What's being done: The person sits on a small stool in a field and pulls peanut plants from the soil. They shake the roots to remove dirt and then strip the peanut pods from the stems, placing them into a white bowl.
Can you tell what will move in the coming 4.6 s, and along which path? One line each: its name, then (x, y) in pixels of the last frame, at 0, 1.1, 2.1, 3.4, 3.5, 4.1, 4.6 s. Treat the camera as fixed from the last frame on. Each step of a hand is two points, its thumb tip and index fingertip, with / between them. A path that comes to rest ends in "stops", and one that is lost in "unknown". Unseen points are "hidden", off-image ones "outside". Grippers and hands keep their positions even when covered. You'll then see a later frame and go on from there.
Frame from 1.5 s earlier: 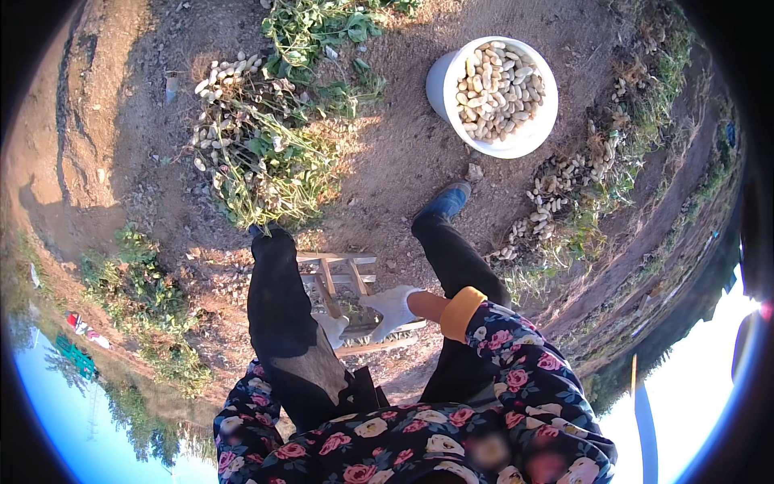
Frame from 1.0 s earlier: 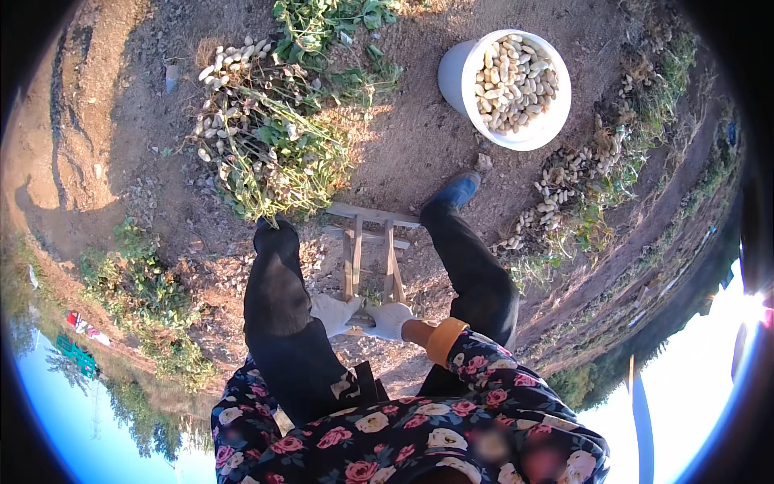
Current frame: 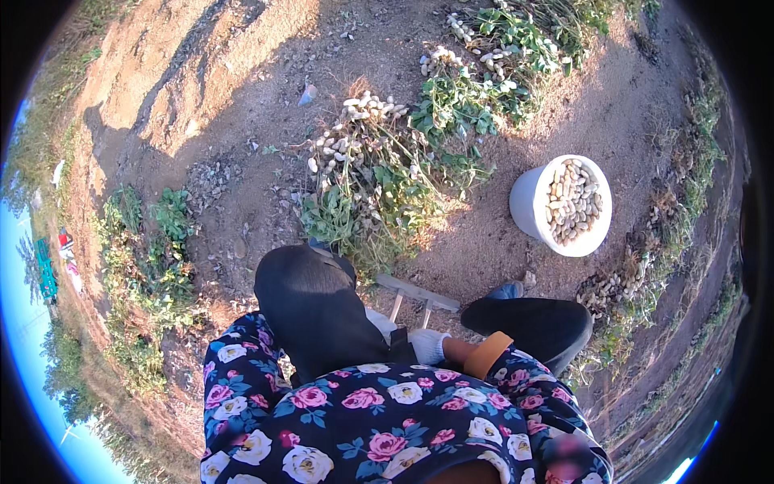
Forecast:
small wooden folding stool: (409, 315) (414, 330) stops
small peanut plant with pods: hidden hidden (311, 127) (419, 273) (420, 272) (433, 277) (435, 305)
left hand: (333, 368)/(328, 362) (292, 265)/(287, 263) (264, 100)/(277, 88) (430, 247)/(439, 238) (435, 247)/(443, 239) (466, 263)/(486, 246) (472, 282)/(496, 229)
right hand: (411, 358)/(407, 348) (416, 314)/(421, 304) (435, 296)/(436, 286) (425, 311)/(438, 281) (422, 311)/(439, 282) (486, 301)/(495, 284) (487, 289)/(499, 268)

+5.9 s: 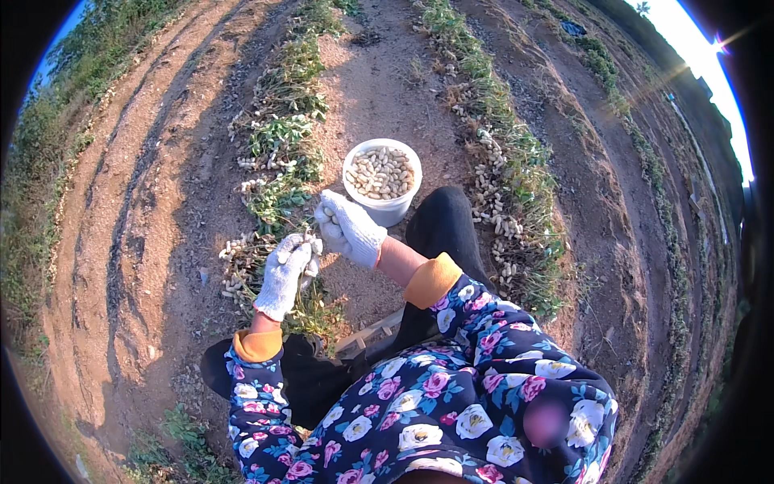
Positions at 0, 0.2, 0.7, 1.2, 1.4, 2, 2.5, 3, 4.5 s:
small peanut plant with pods: (307, 272) (307, 274) (321, 288) (338, 304) (341, 325) (334, 310) (324, 293) (339, 262) (308, 292)
left hand: (306, 241)/(313, 240) (299, 239)/(309, 234) (321, 252)/(332, 243) (330, 255)/(338, 245) (325, 262)/(344, 269) (315, 251)/(338, 257) (328, 257)/(331, 253) (330, 226)/(329, 224) (322, 241)/(316, 242)
right hand: (324, 200)/(325, 222) (327, 216)/(323, 224) (322, 263)/(332, 282) (345, 267)/(343, 276) (344, 273)/(353, 290) (336, 271)/(339, 280) (319, 242)/(313, 252) (333, 195)/(329, 198) (332, 184)/(333, 194)

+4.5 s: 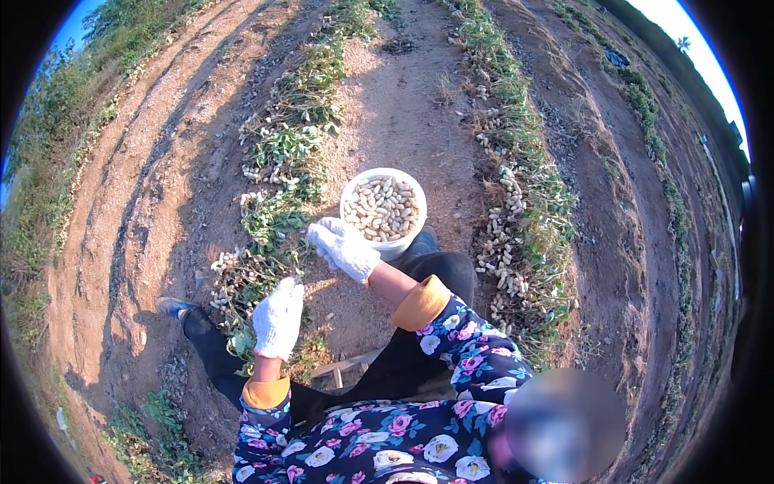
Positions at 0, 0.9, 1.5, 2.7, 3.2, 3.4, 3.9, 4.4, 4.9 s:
single peanut pod: (329, 317) (329, 317) (329, 317) (346, 295) (332, 203) hidden hidden hidden hidden
left hand: (296, 289)/(292, 287) (325, 353)/(327, 338) (374, 338)/(375, 328) (368, 332)/(367, 325) (363, 249)/(365, 236) (369, 230)/(374, 224) (380, 223)/(379, 217) (361, 186)/(368, 184) (348, 191)/(353, 194)
right hand: (313, 229)/(315, 238) (345, 213)/(345, 199) (395, 192)/(395, 185) (424, 185)/(415, 177) (427, 173)/(421, 169) (444, 144)/(435, 140) (449, 151)/(442, 145) (386, 174)/(386, 172) (370, 174)/(363, 189)

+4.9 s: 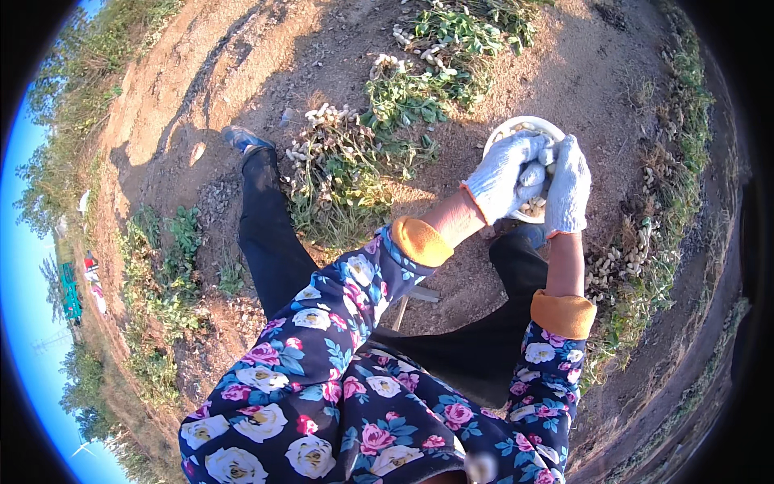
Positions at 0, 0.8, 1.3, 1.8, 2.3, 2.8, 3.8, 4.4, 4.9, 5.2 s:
large leafy peanut plant with pods: (348, 157) (348, 157) (355, 159) (285, 89) (324, 115) (324, 108) (236, 12) (235, 191) (263, 281) (267, 220)
tangled bunch of peanut plants: (327, 194) (327, 194) (327, 194) (359, 83) (359, 80) (361, 77) (339, 159) hidden hidden hidden
left hand: (541, 142)/(547, 152) (302, 150)/(309, 126) (346, 140)/(348, 140) (281, 84)/(268, 88) (362, 138)/(355, 136) (354, 126)/(354, 128) (338, 158)/(348, 150) (276, 194)/(298, 185) (326, 265)/(343, 253) (331, 229)/(343, 210)
right hand: (572, 141)/(553, 150) (503, 153)/(508, 144) (486, 168)/(489, 159) (476, 175)/(481, 172) (472, 180)/(477, 178) (470, 187)/(475, 183) (332, 84)/(332, 76) (327, 293)/(334, 244) (335, 197)/(324, 158) (380, 158)/(398, 139)

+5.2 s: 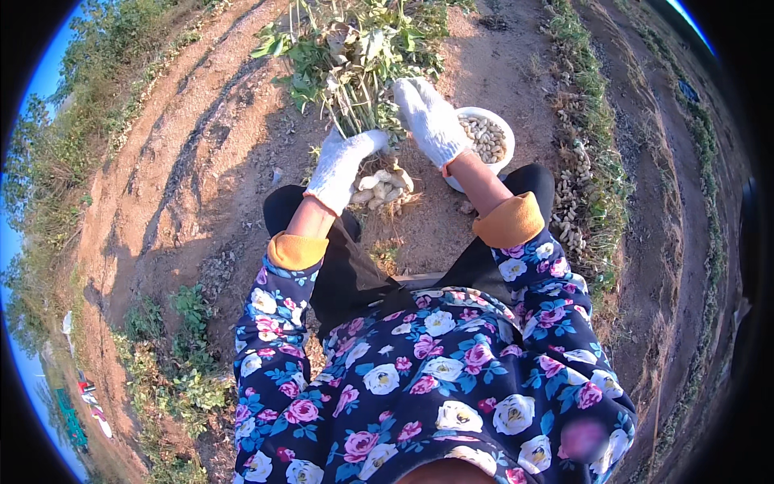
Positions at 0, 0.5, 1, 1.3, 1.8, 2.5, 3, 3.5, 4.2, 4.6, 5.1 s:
large leafy peanut plant with pods: (358, 109) (349, 85) (382, 65) (357, 71) (386, 74) (399, 87) (383, 97) (379, 85) (372, 83) (374, 86) (379, 91)
left hand: (380, 139)/(382, 135) (375, 115)/(378, 112) (389, 75)/(393, 85) (364, 69)/(365, 78) (394, 73)/(393, 88) (411, 90)/(417, 104) (400, 95)/(405, 110) (392, 84)/(397, 98) (387, 82)/(386, 86) (393, 92)/(380, 91) (398, 96)/(383, 92)
right hand: (398, 92)/(400, 94) (374, 151)/(383, 162) (403, 124)/(406, 122) (451, 119)/(461, 111) (418, 99)/(430, 80) (419, 101)/(413, 107) (410, 108)/(408, 114) (457, 106)/(468, 100) (398, 118)/(399, 104) (398, 100)/(400, 108) (402, 103)/(400, 110)

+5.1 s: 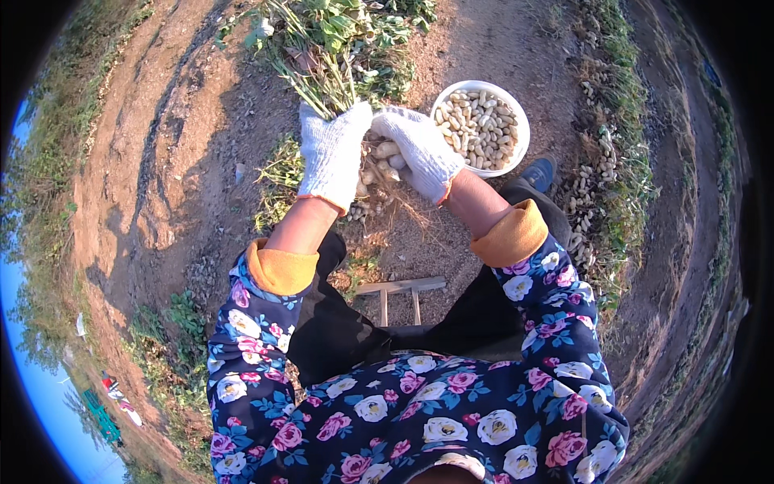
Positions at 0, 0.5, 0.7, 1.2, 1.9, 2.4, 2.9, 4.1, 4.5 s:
large leafy peanut plant with pods: (335, 103) (337, 100) (339, 101) (332, 97) (319, 100) (307, 97) (307, 98) (338, 98) (344, 96)
left hand: (366, 109)/(343, 96) (370, 112)/(347, 92) (365, 108)/(346, 90) (352, 91)/(359, 98) (348, 98)/(348, 99) (327, 91)/(331, 99) (340, 90)/(343, 101) (347, 92)/(359, 109) (359, 94)/(366, 117)
right hand: (372, 124)/(371, 130) (388, 100)/(381, 104) (372, 106)/(370, 118) (378, 108)/(375, 117) (407, 103)/(401, 98) (378, 139)/(366, 109) (366, 145)/(363, 121) (378, 111)/(369, 131) (428, 84)/(447, 85)

